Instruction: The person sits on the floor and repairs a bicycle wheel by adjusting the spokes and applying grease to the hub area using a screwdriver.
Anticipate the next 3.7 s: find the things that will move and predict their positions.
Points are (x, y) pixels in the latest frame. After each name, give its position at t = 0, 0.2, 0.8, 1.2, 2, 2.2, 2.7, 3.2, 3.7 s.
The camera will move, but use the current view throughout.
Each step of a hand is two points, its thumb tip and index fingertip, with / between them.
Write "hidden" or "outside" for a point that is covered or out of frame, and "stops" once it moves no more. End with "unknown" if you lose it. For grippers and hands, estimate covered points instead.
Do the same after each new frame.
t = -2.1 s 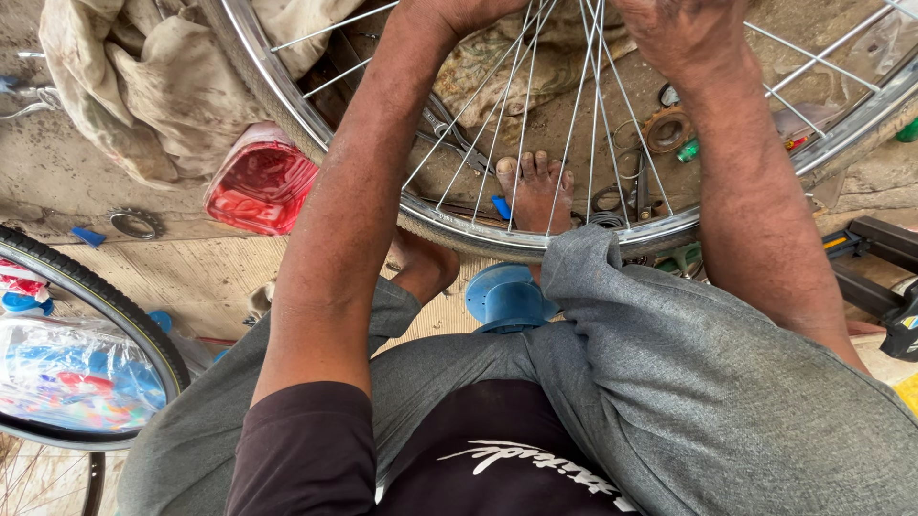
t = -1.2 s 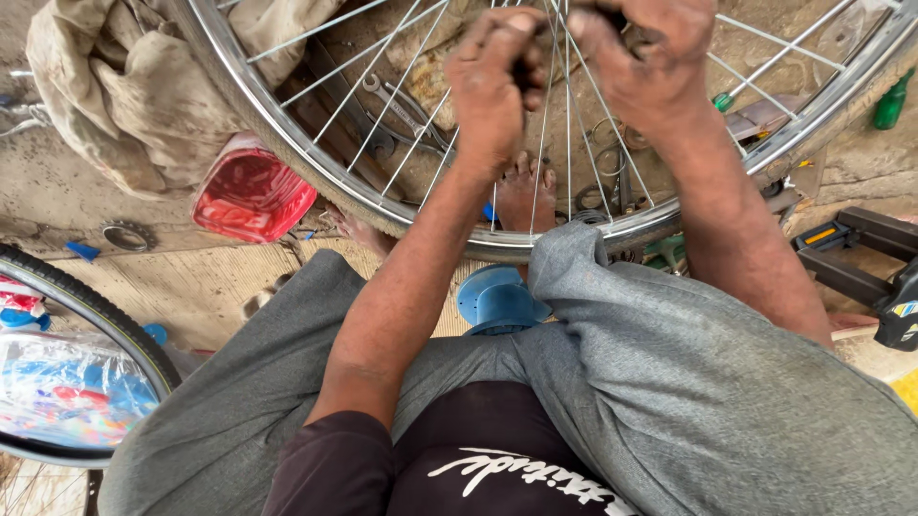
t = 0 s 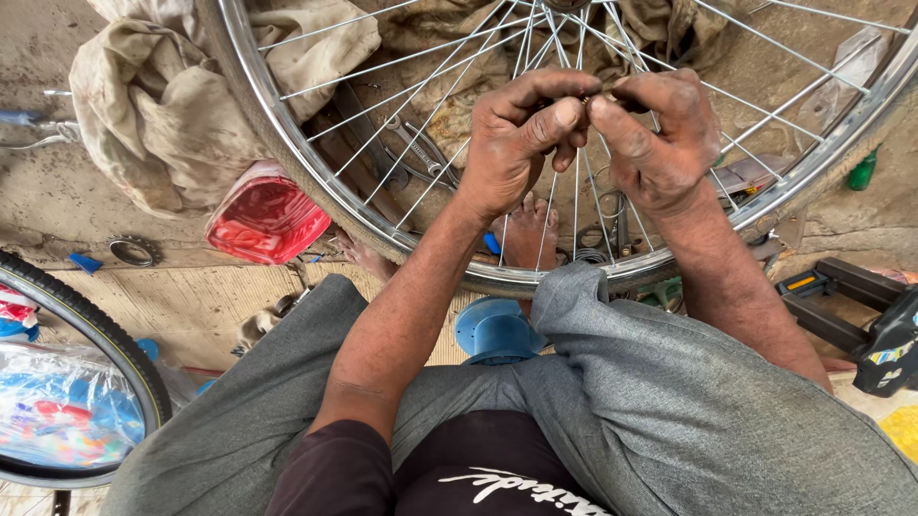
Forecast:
spoked bicycle wheel: (562, 36) (562, 36) (557, 63) (557, 70) (556, 82) stops
left hand: (561, 114)/(584, 91) (561, 106)/(576, 89) (505, 61)/(504, 66) (505, 63)/(504, 66) (519, 70)/(519, 82) (465, 72)/(468, 88) (478, 59)/(494, 71) (726, 157)/(756, 184) (685, 237)/(715, 259)
right hand: (596, 110)/(584, 107) (583, 116)/(575, 107) (603, 47)/(593, 6) unknown

